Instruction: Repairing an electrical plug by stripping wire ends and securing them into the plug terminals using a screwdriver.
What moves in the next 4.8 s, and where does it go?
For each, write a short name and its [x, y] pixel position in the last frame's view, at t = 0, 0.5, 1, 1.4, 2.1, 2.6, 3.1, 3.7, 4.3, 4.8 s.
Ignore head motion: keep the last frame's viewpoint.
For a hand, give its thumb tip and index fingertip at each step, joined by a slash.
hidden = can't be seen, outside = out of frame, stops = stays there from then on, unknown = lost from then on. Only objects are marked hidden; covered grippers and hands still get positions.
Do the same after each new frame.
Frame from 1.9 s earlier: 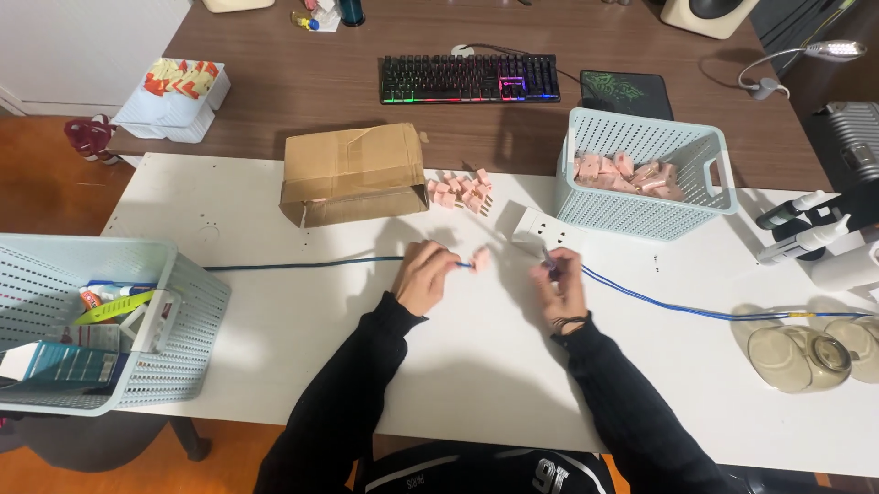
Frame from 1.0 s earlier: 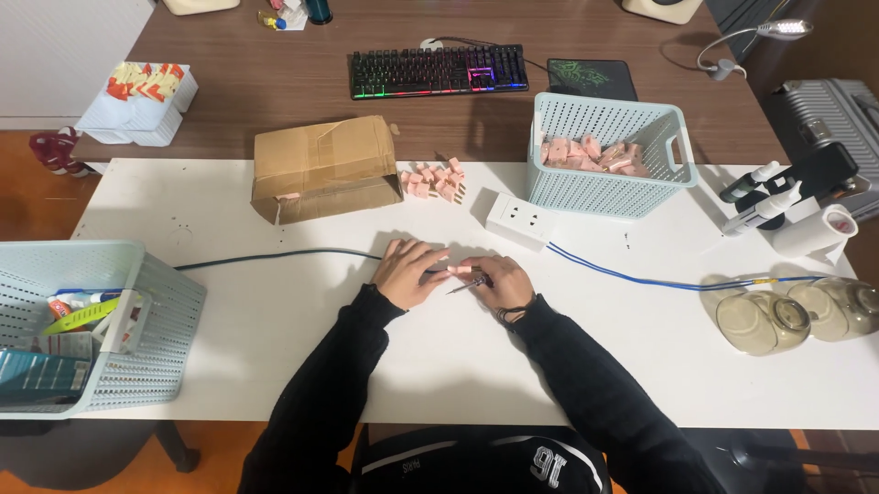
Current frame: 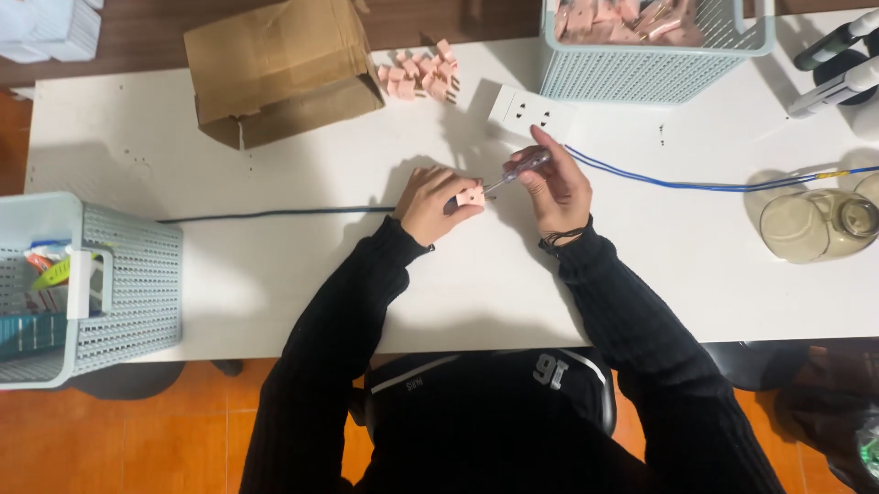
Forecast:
clear-handled screwdriver: [519, 167] [484, 192] [475, 196] [483, 201] [479, 201] [481, 199] [483, 197] [484, 191] [486, 195] [518, 177]
left hand: [482, 210]/[478, 187] [477, 219]/[462, 203] [473, 219]/[461, 207] [465, 222]/[458, 204] [472, 224]/[460, 207] [471, 222]/[459, 207] [471, 221]/[456, 209] [469, 220]/[458, 207] [469, 219]/[463, 206] [453, 189]/[461, 181]
right hand: [518, 172]/[534, 130] [488, 196]/[488, 164] [470, 197]/[464, 180] [475, 205]/[469, 187] [479, 206]/[473, 183] [478, 204]/[475, 182] [484, 201]/[478, 176] [485, 199]/[481, 174] [485, 200]/[488, 174] [497, 170]/[510, 136]

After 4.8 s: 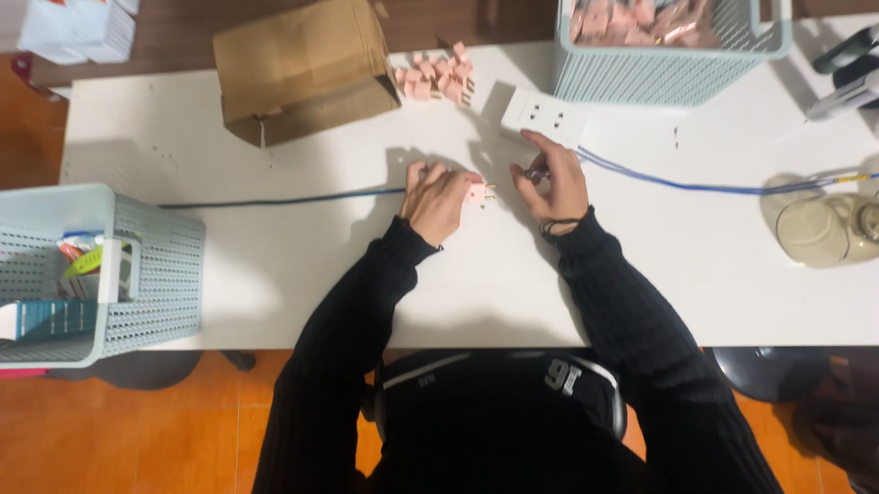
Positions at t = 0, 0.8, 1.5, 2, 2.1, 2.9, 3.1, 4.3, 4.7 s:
clear-handled screwdriver: [533, 176] [506, 213] [505, 200] [518, 197] [520, 197] [550, 167] [525, 169] [493, 191] [490, 199]
pink plug body with prongs: [478, 193] [412, 149] [468, 204] [476, 211] stops
pink plug cover: [475, 193] [411, 150] [467, 203] [474, 209] [474, 209] [503, 177] stops
dark blue cable: [309, 199] [277, 199] [303, 209] [308, 210] stops
left hand: [467, 188]/[475, 180] [387, 139]/[402, 126] [458, 187]/[466, 174] [468, 222]/[474, 189] [467, 223]/[474, 185] [479, 222]/[478, 199] [484, 222]/[487, 200] [484, 221]/[475, 205] [479, 219]/[464, 214]
right hand: [512, 168]/[525, 135] [488, 215]/[464, 207] [467, 217]/[469, 188] [475, 224]/[480, 200] [476, 223]/[480, 199] [501, 187]/[510, 156] [513, 176]/[508, 153] [500, 191]/[494, 163] [486, 203]/[479, 176]

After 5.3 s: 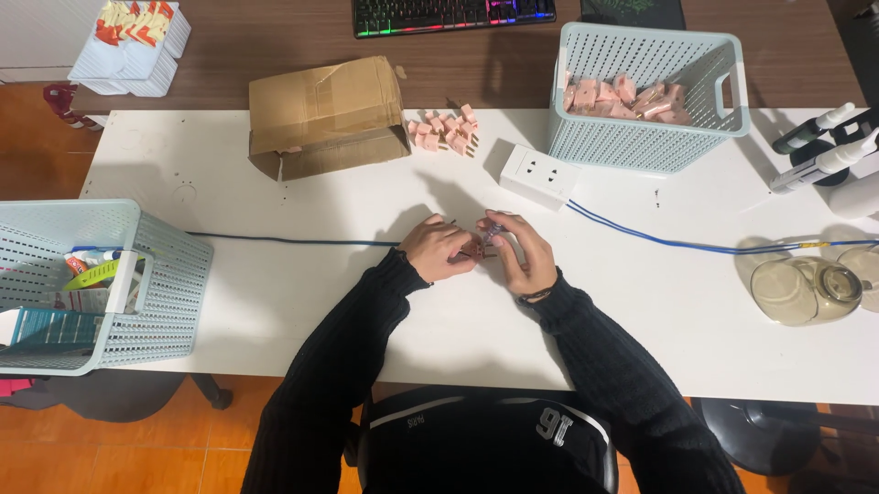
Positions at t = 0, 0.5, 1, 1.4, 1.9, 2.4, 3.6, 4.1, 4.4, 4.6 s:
clear-handled screwdriver: [492, 233] [492, 234] [533, 209] [515, 202] [493, 249] stops
left hand: [477, 257]/[456, 255] [479, 257]/[460, 254] [476, 241]/[475, 225] [460, 251]/[456, 242] [465, 250]/[461, 246] stops
right hand: [489, 238]/[487, 214] [491, 238]/[492, 213] [532, 211]/[547, 184] [520, 221]/[509, 194] [485, 252]/[491, 240] [481, 255]/[482, 243] stops

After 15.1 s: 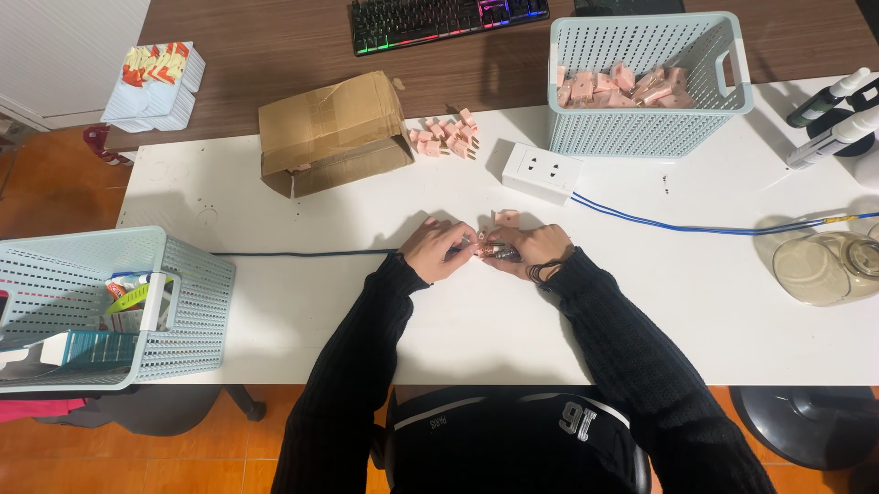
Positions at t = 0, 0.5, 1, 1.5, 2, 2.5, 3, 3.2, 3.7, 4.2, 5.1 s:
clear-handled screwdriver: [503, 251] [506, 249] [514, 247] [513, 244] [511, 228] [524, 198] [513, 213] [513, 214] [505, 224] stops
left hand: [473, 251]/[472, 244] [458, 247]/[460, 237] [476, 242]/[483, 220] [480, 243]/[481, 225] [487, 255]/[487, 238] [491, 256]/[490, 237] [491, 256]/[486, 239] [491, 256]/[486, 239] [490, 257]/[480, 243] stops
right hand: [486, 263]/[493, 239] [490, 259]/[496, 237] [503, 260]/[509, 235] [502, 259]/[504, 235] [500, 246]/[498, 221] [518, 210]/[521, 186] [508, 219]/[515, 196] [509, 219]/[514, 198] [496, 229]/[498, 207] [500, 226]/[495, 202] [503, 223]/[497, 207]

